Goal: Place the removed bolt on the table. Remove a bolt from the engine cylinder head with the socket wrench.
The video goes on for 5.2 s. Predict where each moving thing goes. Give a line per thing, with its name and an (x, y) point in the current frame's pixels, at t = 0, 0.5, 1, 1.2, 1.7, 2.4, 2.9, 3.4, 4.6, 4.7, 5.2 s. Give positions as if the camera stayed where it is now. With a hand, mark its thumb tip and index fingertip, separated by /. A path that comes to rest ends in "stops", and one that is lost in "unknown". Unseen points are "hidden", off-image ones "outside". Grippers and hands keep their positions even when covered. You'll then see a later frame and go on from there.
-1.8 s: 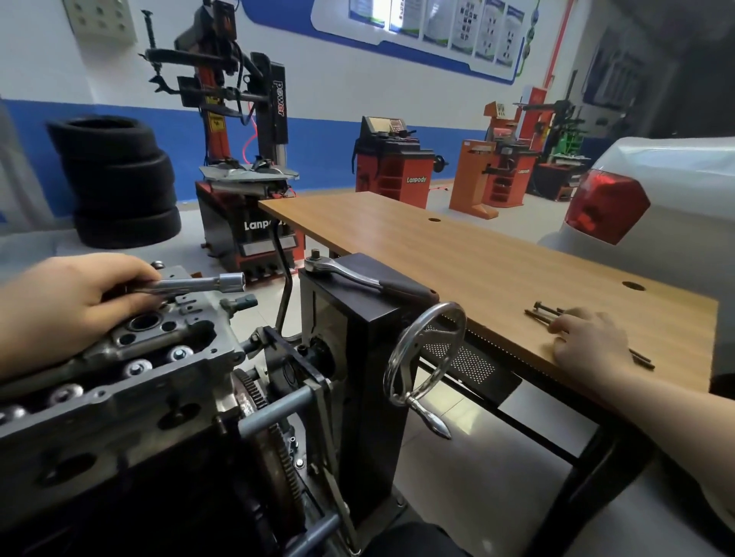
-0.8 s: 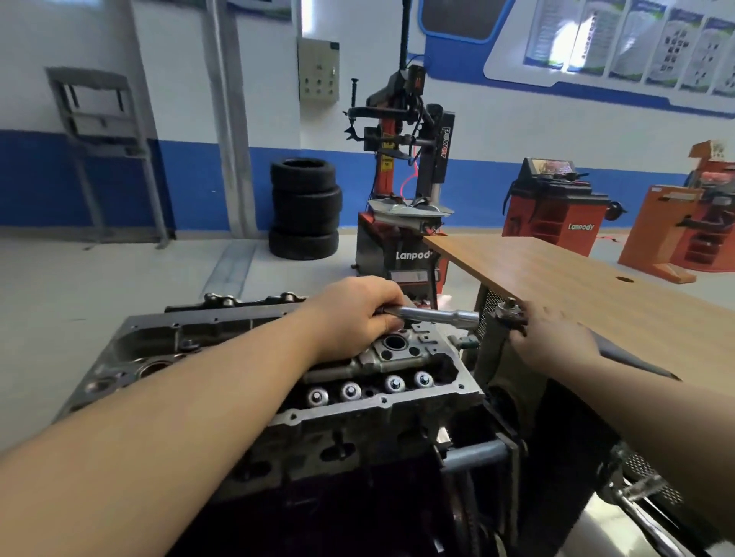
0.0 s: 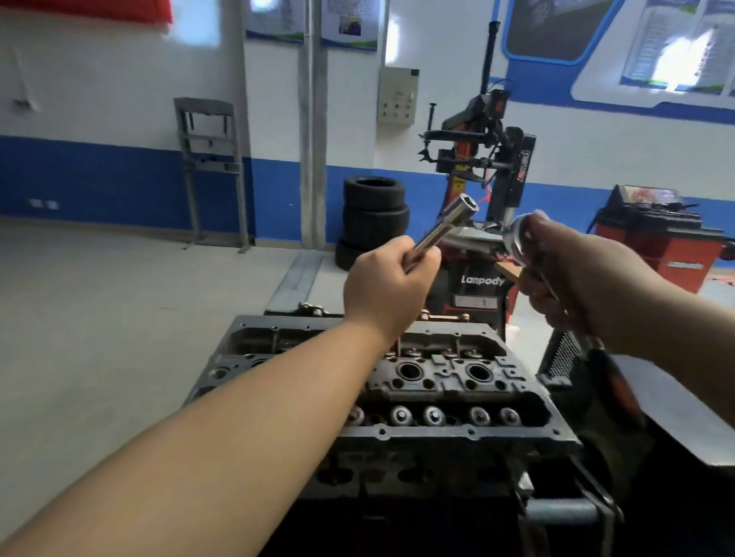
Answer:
ratchet wrench with black and red grip: (574, 319) (550, 298) (547, 297) (535, 304) (417, 173) (400, 172) (397, 187) (395, 186) (381, 192) (367, 189) (379, 190)
chrome socket extension with black bit: (423, 246) (398, 266) (395, 263) (388, 265) (384, 251) (377, 268) (375, 280) (371, 278) (360, 278) (359, 279) (369, 277)
left hand: (429, 249)/(412, 283) (405, 267)/(396, 300) (398, 265)/(393, 296) (395, 262)/(393, 293) (402, 276)/(377, 278) (282, 328)/(278, 319) (281, 329)/(277, 320) (281, 330)/(277, 321) (280, 326)/(279, 319) (287, 305)/(292, 293) (379, 281)/(386, 273)
right hand: (514, 215)/(508, 266) (468, 183)/(471, 252) (443, 181)/(459, 255) (431, 197)/(453, 265) (386, 186)/(400, 187) (374, 196)/(385, 196) (372, 210)/(384, 209) (366, 211)/(375, 205) (348, 209)/(363, 208) (341, 203)/(361, 206) (331, 195)/(364, 197)

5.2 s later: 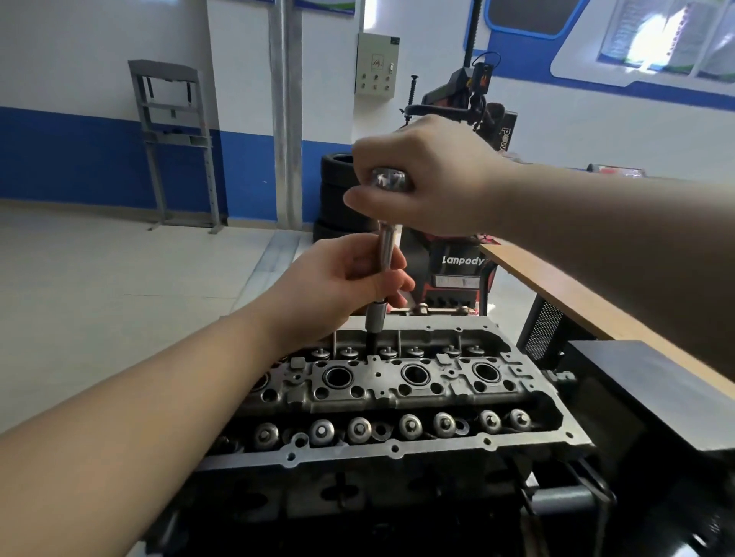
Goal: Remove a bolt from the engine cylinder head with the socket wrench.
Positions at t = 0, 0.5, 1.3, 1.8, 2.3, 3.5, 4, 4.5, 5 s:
ratchet wrench with black and red grip: (393, 179) (358, 189) (324, 170) (563, 186) (590, 190) (400, 180) (472, 181) (565, 183) (534, 170)
left hand: (391, 281)/(399, 271) (389, 291)/(396, 266) (387, 303)/(387, 268) (384, 310)/(390, 272) (383, 308)/(391, 275) (393, 312)/(402, 284) (397, 318)/(397, 285) (395, 320)/(394, 298) (393, 313)/(391, 289)
right hand: (341, 186)/(376, 187) (337, 187)/(386, 189) (327, 168)/(389, 189) (349, 161)/(397, 175) (351, 166)/(392, 180) (362, 151)/(387, 181) unknown

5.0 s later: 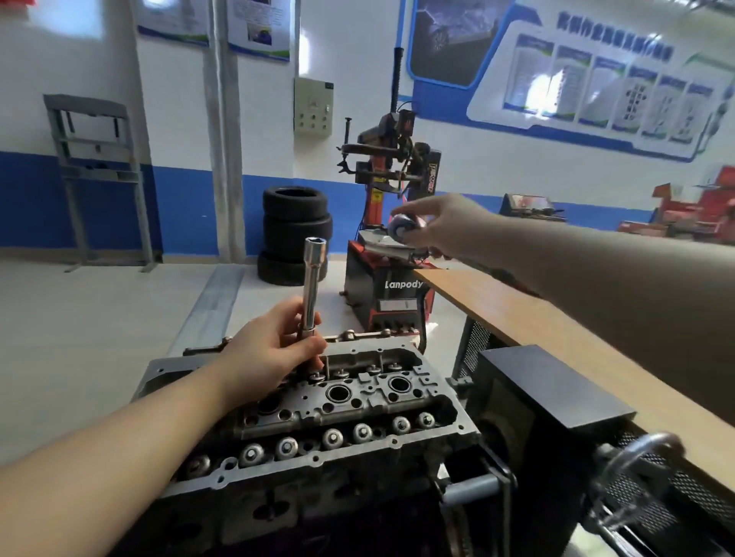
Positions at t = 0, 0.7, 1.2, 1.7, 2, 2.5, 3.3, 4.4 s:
ratchet wrench with black and red grip: (407, 227) (574, 371) (519, 369) stops
left hand: (321, 342)/(319, 321) (321, 341)/(320, 325) (326, 343)/(318, 326) (312, 357)/(311, 325) (302, 246)/(324, 232) (330, 253)/(331, 240) (304, 283)/(318, 274) (313, 346)/(313, 313)
right hand: (396, 238)/(388, 221) (502, 355)/(486, 336) (446, 300)/(440, 286) (287, 323)/(300, 332) (301, 319)/(294, 311) (283, 330)/(305, 316) (279, 255)/(314, 265) (292, 281)/(309, 283)

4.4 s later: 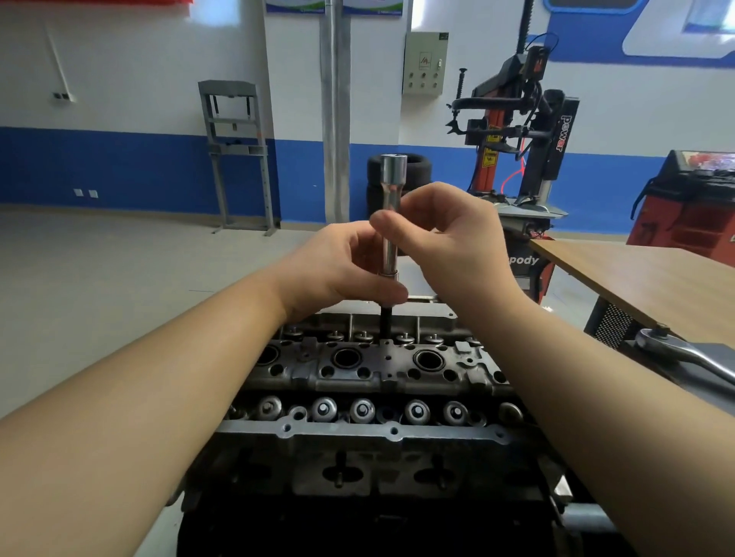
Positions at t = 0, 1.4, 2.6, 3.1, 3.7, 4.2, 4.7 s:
left hand: (398, 298)/(401, 261) (391, 299)/(409, 278) stops
right hand: (377, 214)/(397, 218) (392, 203)/(383, 212) (379, 218)/(392, 218) (390, 210)/(404, 221) (390, 218)/(393, 222) (389, 215)/(391, 226) (391, 215)/(383, 220)

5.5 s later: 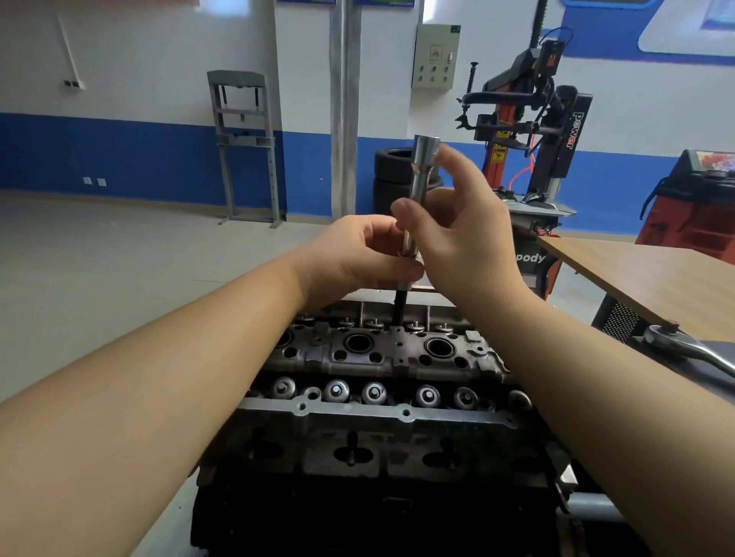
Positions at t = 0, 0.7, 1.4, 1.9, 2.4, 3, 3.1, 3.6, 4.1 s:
left hand: (412, 275)/(416, 257) (405, 285)/(417, 268) (412, 286)/(411, 255) (418, 280)/(412, 258) (414, 279)/(414, 262) (406, 273)/(426, 269) (408, 275)/(423, 267) (407, 280)/(426, 273) (410, 276)/(425, 265)
right hand: (399, 203)/(424, 156) (402, 203)/(410, 154) (393, 202)/(412, 208) (396, 199)/(411, 214) (395, 204)/(412, 203) (407, 199)/(411, 211) (412, 197)/(410, 208) (406, 204)/(431, 179) (416, 198)/(412, 198)

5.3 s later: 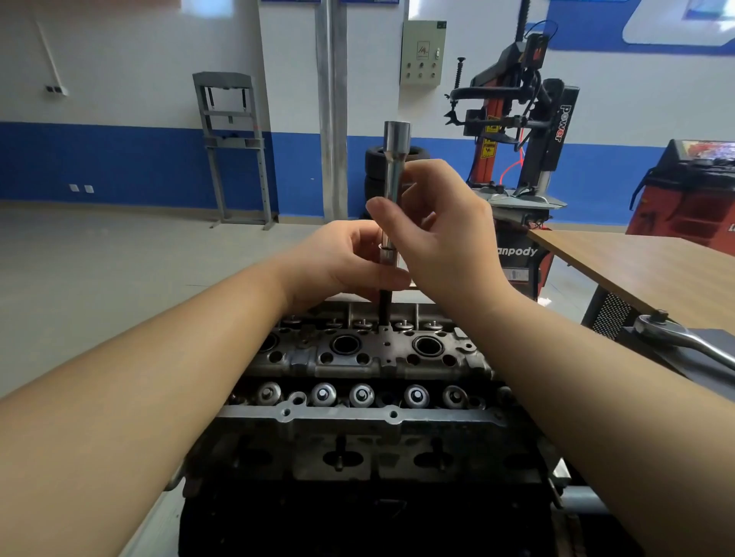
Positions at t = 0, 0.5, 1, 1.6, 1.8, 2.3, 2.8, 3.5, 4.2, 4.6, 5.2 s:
chrome socket extension with black bit: (390, 222) (396, 221) (396, 225) (385, 225) (401, 227) (399, 219) (394, 232) (392, 224) (381, 224) (390, 227) (508, 188)
left hand: (401, 282)/(401, 261) (405, 277)/(406, 266) (373, 297)/(364, 301) (383, 281)/(377, 236) (389, 287)/(393, 249) (405, 286)/(394, 240) (368, 244)/(380, 252) (374, 252)/(382, 254) (390, 320)/(382, 311) (360, 318)/(386, 318) (382, 321)/(391, 320)
right hand: (378, 199)/(396, 180) (380, 203)/(388, 200) (390, 150)/(394, 112) (352, 141)/(366, 170) (387, 136)/(423, 129) (388, 147)/(389, 161) (392, 151)/(386, 164) (406, 149)/(370, 163) (385, 158)/(353, 165) (372, 146)/(382, 141) (493, 85)/(497, 76)

